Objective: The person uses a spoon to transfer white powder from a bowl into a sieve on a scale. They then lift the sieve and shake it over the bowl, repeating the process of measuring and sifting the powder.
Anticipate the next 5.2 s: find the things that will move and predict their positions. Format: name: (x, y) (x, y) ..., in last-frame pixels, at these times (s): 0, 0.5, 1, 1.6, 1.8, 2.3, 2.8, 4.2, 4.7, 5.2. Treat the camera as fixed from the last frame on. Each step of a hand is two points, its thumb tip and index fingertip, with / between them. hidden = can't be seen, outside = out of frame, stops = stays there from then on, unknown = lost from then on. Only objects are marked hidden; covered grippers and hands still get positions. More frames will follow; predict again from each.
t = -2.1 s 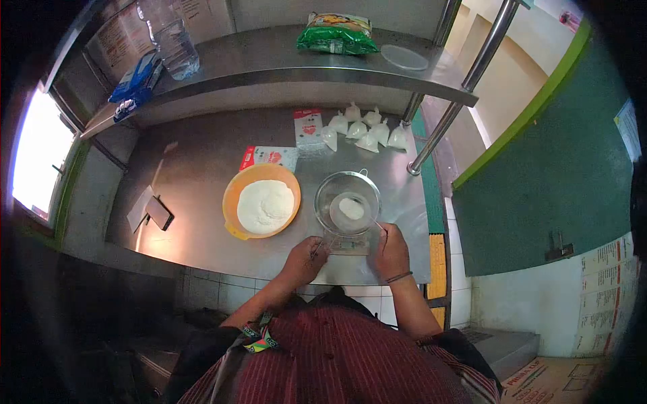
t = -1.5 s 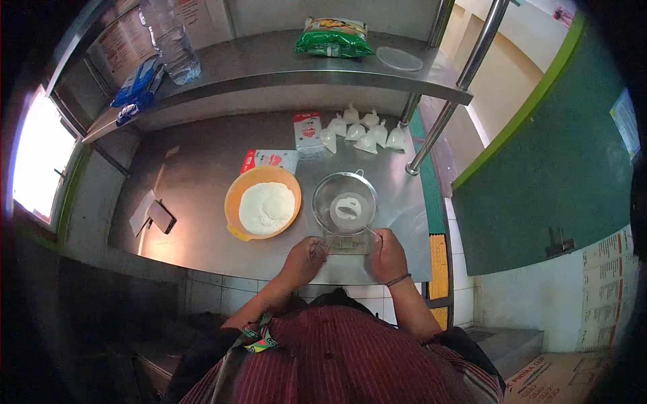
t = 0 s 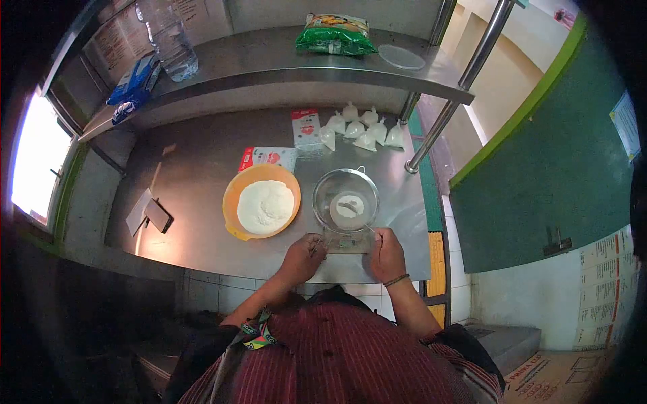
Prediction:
right hand: (377, 233)/(375, 230) (377, 235)/(377, 230) (381, 231)/(381, 225) (375, 238)/(374, 225) (383, 234)/(383, 220) (381, 235)/(382, 219) (375, 235)/(375, 222) (375, 230)/(372, 223) (385, 220)/(384, 213) (379, 228)/(377, 223)

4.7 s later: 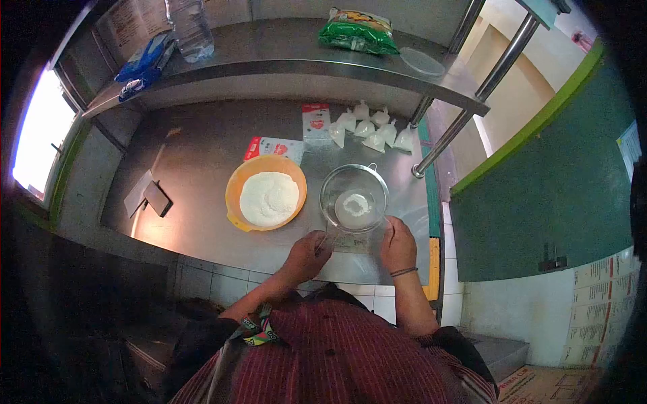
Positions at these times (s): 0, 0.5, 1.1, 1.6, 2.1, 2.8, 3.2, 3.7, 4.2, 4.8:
metal spoon: (370, 206) (364, 211) (360, 216) (363, 214) (369, 208) (368, 207) (364, 210) (368, 208) stops
right hand: (391, 222)/(390, 215) (384, 230)/(382, 224) (380, 236)/(379, 231) (382, 234)/(380, 226) (387, 230)/(385, 219) (385, 233)/(384, 219) (382, 234)/(380, 222) (388, 230)/(387, 219) (385, 233)/(384, 222) (388, 235)/(387, 224)

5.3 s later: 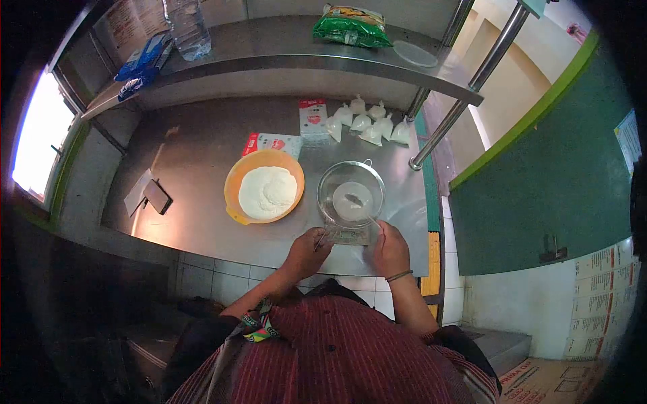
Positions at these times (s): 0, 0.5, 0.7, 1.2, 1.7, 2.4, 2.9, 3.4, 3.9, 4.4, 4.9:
round metal mesh sieve: (351, 195) (351, 192) (350, 191) (351, 191) (349, 192) (348, 193) (349, 191) (322, 179) (231, 163) stops
metal spoon: (363, 208) (360, 203) (363, 203) (369, 197) (363, 200) (361, 203) (362, 202) (365, 187) (280, 179) (254, 171) (256, 168)
left hand: (331, 240)/(325, 233) (331, 239)/(325, 228) (330, 237)/(324, 228) (330, 239)/(325, 228) (330, 239)/(325, 231) (329, 239)/(323, 230) (329, 238)/(324, 228) (304, 231)/(300, 219) (219, 209)/(214, 198) (211, 207)/(210, 194) (206, 206)/(211, 196)
right hand: (380, 230)/(378, 221) (380, 226)/(377, 215) (381, 225)/(378, 215) (387, 218)/(387, 207) (380, 219)/(378, 210) (380, 222)/(379, 216) (381, 221)/(380, 215) (382, 213)/(378, 206) (301, 195)/(299, 188) (270, 184)/(269, 175) (269, 177)/(265, 167)

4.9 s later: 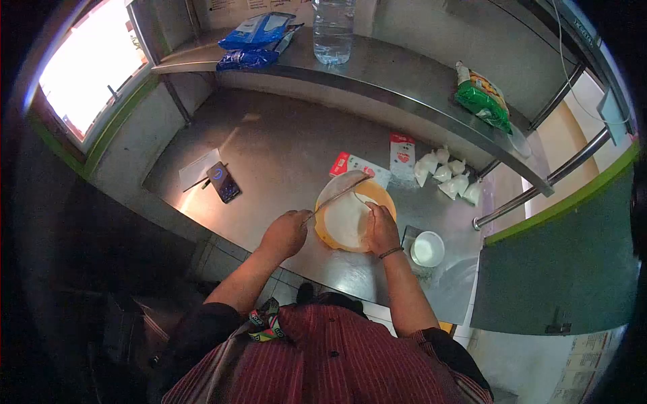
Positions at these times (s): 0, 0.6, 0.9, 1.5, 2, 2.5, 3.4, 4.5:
round metal mesh sieve: (342, 189) (348, 192) (349, 194) (345, 188) (350, 190) (343, 188) (338, 193) (436, 241)
metal spoon: (360, 198) (362, 201) (360, 206) (380, 217) (377, 222) (372, 234) (360, 212) (443, 254)
left hand: (303, 222)/(309, 212) (304, 222)/(310, 212) (305, 222)/(310, 213) (314, 229)/(317, 221) (320, 228)/(324, 225) (311, 224)/(316, 221) (308, 223)/(314, 225) (405, 268)/(407, 267)
right hand: (372, 211)/(369, 200) (373, 216)/(369, 202) (372, 218)/(368, 206) (394, 229)/(393, 223) (382, 233)/(385, 227) (385, 237)/(384, 239) (382, 227)/(375, 225) (455, 272)/(450, 268)

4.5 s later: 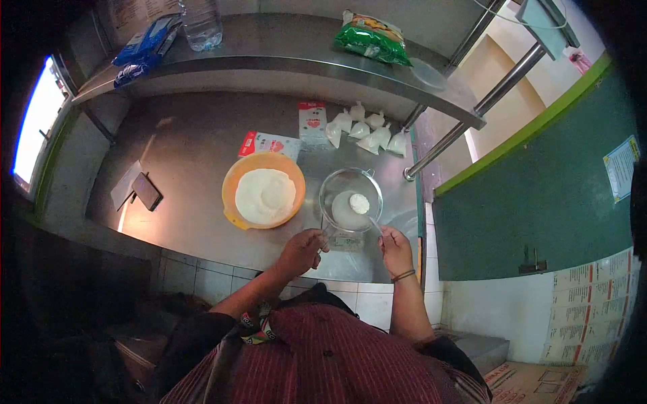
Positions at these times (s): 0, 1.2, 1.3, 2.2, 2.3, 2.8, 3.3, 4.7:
right hand: (384, 229)/(379, 226) (386, 230)/(384, 219) (383, 230)/(381, 220) (383, 233)/(381, 223) (384, 231)/(382, 222) (373, 242)/(371, 232) (376, 238)/(376, 225) (377, 239)/(377, 228)

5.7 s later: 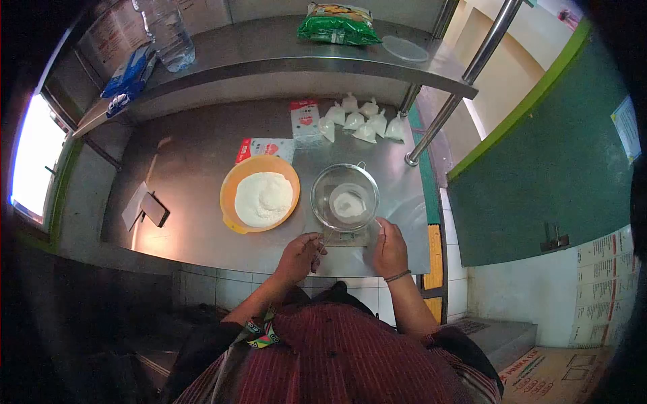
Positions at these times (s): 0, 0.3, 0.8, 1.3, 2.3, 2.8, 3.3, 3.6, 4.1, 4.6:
metal spoon: (361, 206) (361, 208) (354, 213) (358, 205) (359, 207) (355, 208) (356, 205) (349, 212) (356, 203) (358, 204)
right hand: (380, 228)/(378, 217) (381, 230)/(380, 219) (373, 237)/(370, 226) (378, 226)/(376, 215) (376, 224)/(374, 213) (374, 230)/(371, 220) (373, 225)/(371, 216) (369, 235)/(366, 224) (376, 226)/(375, 215) (376, 229)/(374, 217)

